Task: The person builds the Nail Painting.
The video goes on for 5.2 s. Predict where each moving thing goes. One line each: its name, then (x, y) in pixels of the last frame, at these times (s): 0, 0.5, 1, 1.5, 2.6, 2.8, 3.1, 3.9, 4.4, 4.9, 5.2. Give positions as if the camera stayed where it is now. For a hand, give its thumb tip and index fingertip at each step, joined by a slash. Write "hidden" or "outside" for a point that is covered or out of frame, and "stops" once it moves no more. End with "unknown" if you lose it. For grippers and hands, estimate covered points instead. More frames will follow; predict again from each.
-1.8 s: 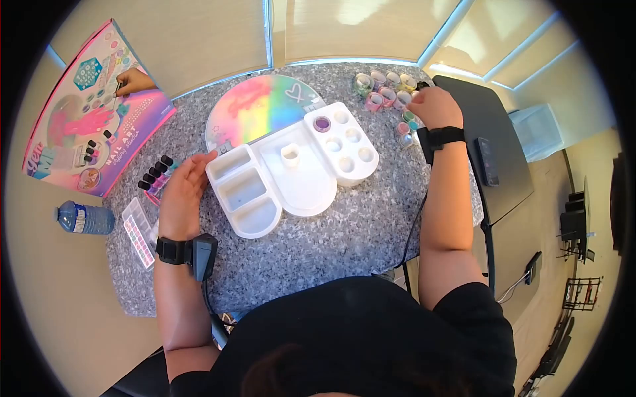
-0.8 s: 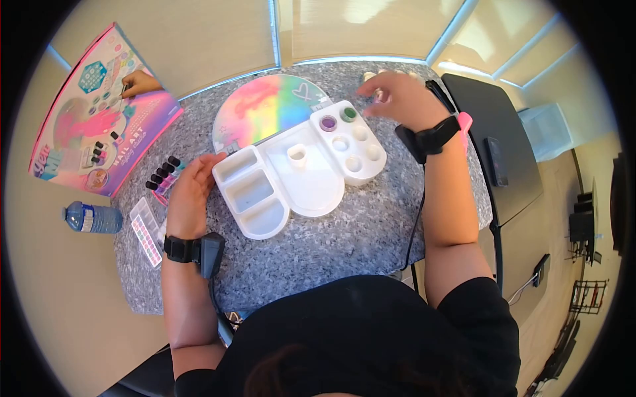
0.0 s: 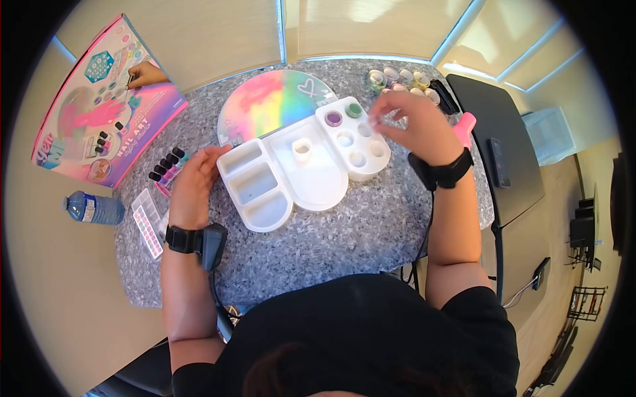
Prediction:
pink glitter pot: (374, 123) (347, 136) (337, 141) stops
teal glitter pot: (425, 123) (425, 123) (423, 125) (367, 129) (357, 136) stops
silver glitter pot: (419, 138) (419, 138) (419, 138) hidden (411, 126) (364, 152) (362, 155) (344, 165) stops
white glitter pot: (430, 136) (430, 136) (430, 136) (430, 136) (430, 136) (430, 136) (430, 136) (402, 134) (379, 148) (369, 160) (369, 160)
left hand: (198, 151)/(217, 145) (200, 149)/(219, 145) (200, 149)/(219, 145) (199, 149)/(218, 146) (198, 149)/(218, 145) (196, 148)/(217, 145) (193, 148)/(215, 145) (188, 147)/(208, 144) (174, 145)/(198, 139) (139, 169)/(127, 165) (163, 184)/(150, 170)
right hand: (380, 122)/(376, 111) (348, 142)/(338, 131) (423, 121)/(432, 113) (375, 130)/(369, 106) (412, 131)/(407, 119) (368, 154)/(359, 139) (365, 159)/(358, 142) (403, 140)/(405, 126) (382, 152)/(384, 139) (363, 140)/(364, 127) (387, 95)/(381, 88)

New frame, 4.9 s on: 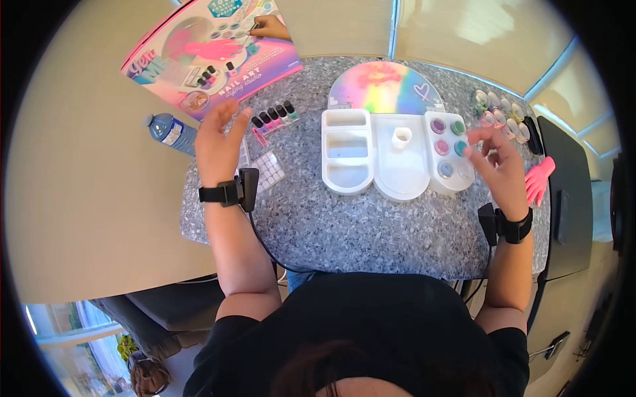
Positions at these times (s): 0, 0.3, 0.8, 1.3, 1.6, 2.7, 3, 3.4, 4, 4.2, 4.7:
purple nail polish bottle: (260, 126) (261, 125) (271, 109) (334, 159) (330, 156) (341, 153) stops
hot pink nail polish bottle: (268, 122) (268, 122) (268, 122) (268, 122) (268, 122) (265, 120) (342, 153) stops
light pink nail polish bottle: (276, 118) (276, 118) (276, 118) (276, 118) (276, 118) (276, 118) (276, 118) (276, 118) (277, 119) (304, 119) (351, 152)
left hand: (247, 109)/(232, 102) (264, 131)/(253, 115) (264, 106)/(261, 101) (330, 170)/(332, 149) (319, 164)/(321, 147) (268, 121)/(258, 114) (336, 153)/(334, 140) (336, 155)/(330, 135) (277, 116)/(265, 108) (299, 123)/(292, 112) (349, 155)/(350, 145)
right hand: (467, 150)/(469, 139) (492, 117)/(488, 109) (442, 145)/(450, 122) (440, 148)/(451, 122) (441, 145)/(452, 122) stops

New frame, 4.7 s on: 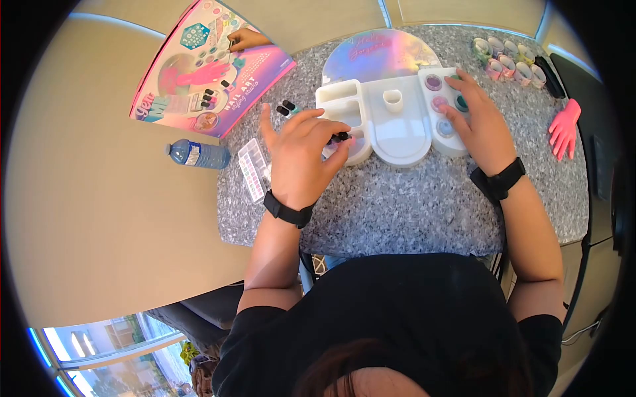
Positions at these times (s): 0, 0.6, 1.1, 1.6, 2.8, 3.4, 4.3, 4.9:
teal nail polish bottle: (286, 113) (286, 113) (351, 131) (355, 136) (355, 142) stops
pale green nail polish bottle: (292, 108) (292, 108) (292, 108) (292, 108) (335, 162) (343, 158) stops
dark patterned nail foil roll: (495, 47) (495, 47) (495, 47) (495, 47) (495, 47) (495, 47) (495, 47) (486, 72)
left hand: (345, 140)/(342, 130) (290, 111)/(272, 104) (358, 140)/(345, 129) (360, 143)/(350, 129) (331, 168)/(324, 157) (318, 155)/(308, 141) (319, 117)/(313, 97) (304, 109)/(306, 89)
right hand: (442, 103)/(452, 79) (443, 102)/(451, 77) (441, 102)/(449, 76) (444, 103)/(449, 76) (443, 104)/(450, 77) (444, 103)/(451, 77) (444, 107)/(451, 78) (479, 49)/(474, 29)

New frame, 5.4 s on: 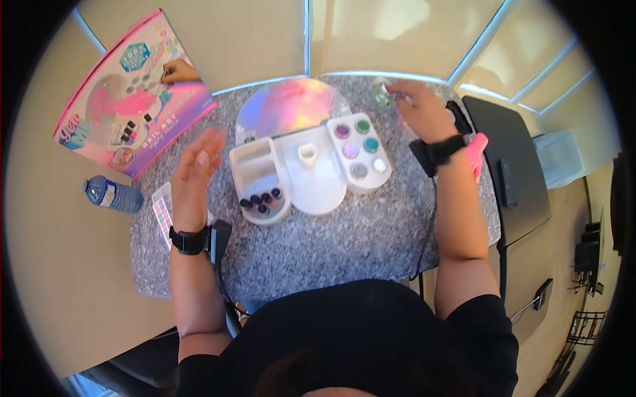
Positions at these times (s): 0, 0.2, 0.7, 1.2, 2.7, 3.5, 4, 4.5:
green patterned nail foil roll: (384, 94) (364, 189) (342, 233) (339, 238) (341, 237) (345, 238) (339, 237) (339, 237)
dark patterned nail foil roll: (387, 154) (379, 171) (358, 214) (343, 234) (342, 237) (347, 238) (339, 237) (339, 237)
left hand: (201, 149)/(209, 128) (192, 155)/(200, 131) (298, 229)/(307, 210) (322, 251)/(328, 234) (318, 245)/(318, 245) (327, 253)/(335, 242) (328, 254)/(336, 240) (328, 254)/(331, 229)
right hand: (399, 97)/(387, 90) (404, 190)/(375, 186) (370, 225)/(360, 218) (360, 254)/(352, 245) (367, 252)/(363, 244) (367, 238)/(369, 231) (439, 91)/(437, 86) (429, 96)/(422, 91)

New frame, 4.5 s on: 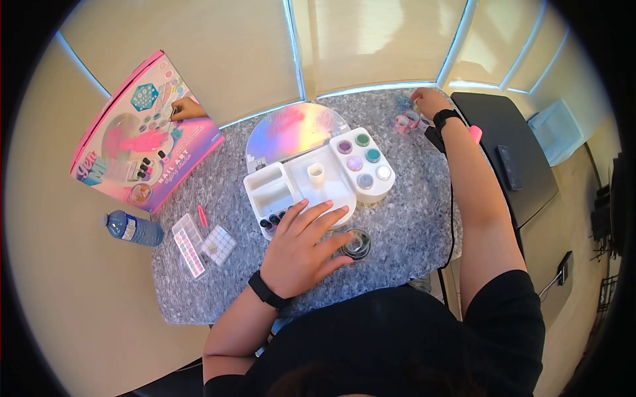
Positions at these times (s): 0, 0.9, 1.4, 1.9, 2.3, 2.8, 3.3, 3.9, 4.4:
light blue nail foil roll: (404, 102) (383, 227) (375, 231) (357, 246) (356, 241) (355, 239) (355, 255) stops
left hand: (347, 260)/(346, 236) (337, 246)/(338, 225) (356, 263)/(365, 238) (335, 248)/(341, 243) (339, 254)/(330, 241) (339, 239)/(336, 235) (340, 257)/(330, 252) (336, 266)/(340, 254) (347, 271)/(341, 244)
right hand: (419, 101)/(412, 97) (407, 212)/(395, 209) (395, 238)/(387, 230) (364, 264)/(372, 247) (374, 252)/(382, 240) (368, 246)/(376, 234) (373, 248)/(377, 243) (369, 268)/(375, 249) (364, 257)/(369, 241)

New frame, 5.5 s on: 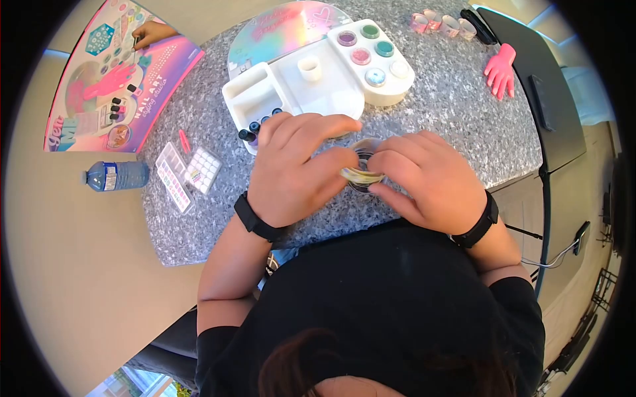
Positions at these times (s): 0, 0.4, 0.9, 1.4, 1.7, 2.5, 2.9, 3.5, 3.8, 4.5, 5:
green patterned nail foil roll: (365, 171) (365, 171) (365, 171) (365, 171) (365, 171) (367, 165) (359, 161) (277, 85) hidden hidden hidden
light blue nail foil roll: (365, 173) (365, 173) (365, 173) (365, 173) (365, 173) (369, 166) (360, 161) hidden hidden hidden hidden
yellow nail foil roll: (364, 166) (365, 163) (363, 169) (365, 168) (368, 164) (374, 163) (361, 160) (283, 82) (238, 94) (240, 108) (240, 108)
left hand: (346, 171)/(351, 160) (342, 182)/(338, 162) (342, 189)/(331, 172) (343, 209)/(327, 193) (349, 202)/(338, 184) (354, 192)/(348, 177) (352, 188)/(348, 176) (278, 126)/(274, 116) (173, 107)/(191, 98) (200, 104)/(212, 105) (225, 106)/(232, 105)
right hand: (381, 181)/(377, 166) (384, 186)/(389, 172) (387, 199)/(395, 187) (390, 207)/(401, 195) (398, 201)/(403, 187) (412, 176)/(420, 170) (390, 194)/(375, 178) (290, 101)/(281, 63) (244, 96)/(238, 69) outside (425, 23)/(420, 20)

